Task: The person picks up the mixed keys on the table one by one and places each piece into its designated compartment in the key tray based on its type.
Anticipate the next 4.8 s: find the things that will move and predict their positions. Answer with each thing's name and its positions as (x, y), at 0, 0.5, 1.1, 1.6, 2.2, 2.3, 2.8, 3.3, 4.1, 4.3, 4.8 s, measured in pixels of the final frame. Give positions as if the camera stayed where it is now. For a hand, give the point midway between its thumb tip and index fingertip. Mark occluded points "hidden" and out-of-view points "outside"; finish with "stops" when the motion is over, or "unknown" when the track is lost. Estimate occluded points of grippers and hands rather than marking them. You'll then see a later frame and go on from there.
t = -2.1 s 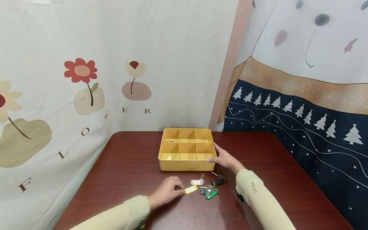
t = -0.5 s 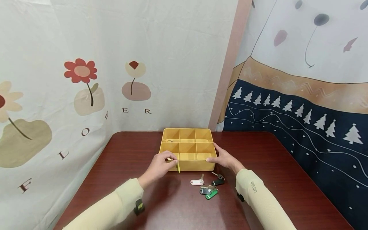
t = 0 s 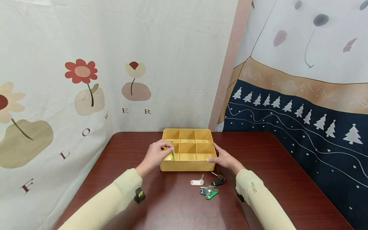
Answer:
key with yellow tag: (173, 154) (171, 147) (170, 146) (170, 146) (171, 156) stops
left hand: (168, 149) (165, 142) (164, 140) (164, 141) (166, 141) (166, 141) (169, 144) (172, 149) (181, 160) (182, 162) (188, 172)

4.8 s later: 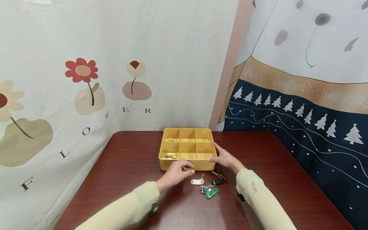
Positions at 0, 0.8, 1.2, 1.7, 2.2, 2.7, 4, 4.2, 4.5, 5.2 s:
key with white tag: (198, 181) (198, 181) (201, 181) (202, 180) (202, 179) (201, 179) (192, 156) (191, 153) (189, 149) (187, 155)
left hand: (189, 171) (197, 180) (198, 181) (198, 183) (197, 183) (197, 178) (188, 153) (186, 149) (184, 146) (184, 143)

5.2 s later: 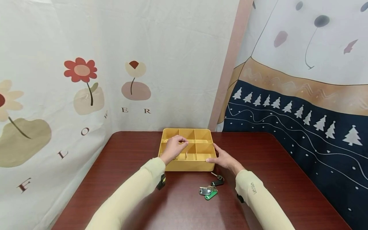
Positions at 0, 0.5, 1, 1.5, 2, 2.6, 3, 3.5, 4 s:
left hand: (183, 143) (178, 143) (169, 144) (164, 148) (162, 149) stops
right hand: (204, 151) (205, 151) (205, 151) (205, 151) (215, 154) (222, 168) (221, 177) (218, 181) (219, 176)

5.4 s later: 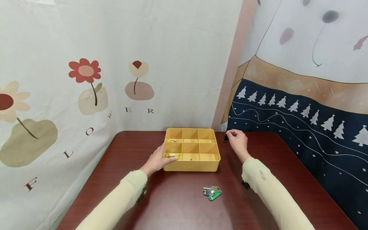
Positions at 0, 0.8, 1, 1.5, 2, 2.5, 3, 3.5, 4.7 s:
key with black tag: (226, 137) (212, 130) (210, 131) hidden hidden hidden hidden hidden hidden
right hand: (223, 133) (208, 125) (206, 125) (209, 124) (212, 128) (213, 134) (219, 144) (219, 162) (209, 192)

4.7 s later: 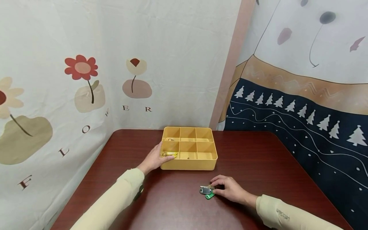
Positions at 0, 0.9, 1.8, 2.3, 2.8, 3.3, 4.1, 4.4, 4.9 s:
key with black tag: (205, 190) (206, 186) (211, 157) (218, 144) (218, 137) (211, 132) (201, 140) stops
right hand: (206, 191) (205, 182) (208, 155) (215, 139) (216, 133) (208, 128) (204, 125) (206, 126) (210, 128)

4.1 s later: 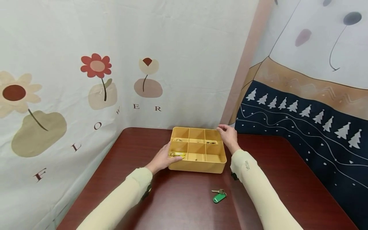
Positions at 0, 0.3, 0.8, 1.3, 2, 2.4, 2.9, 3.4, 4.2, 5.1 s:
right hand: (213, 127) (216, 128) (219, 130) (223, 133) (228, 141) (229, 147) (228, 158) (226, 169) (222, 189) (220, 195)

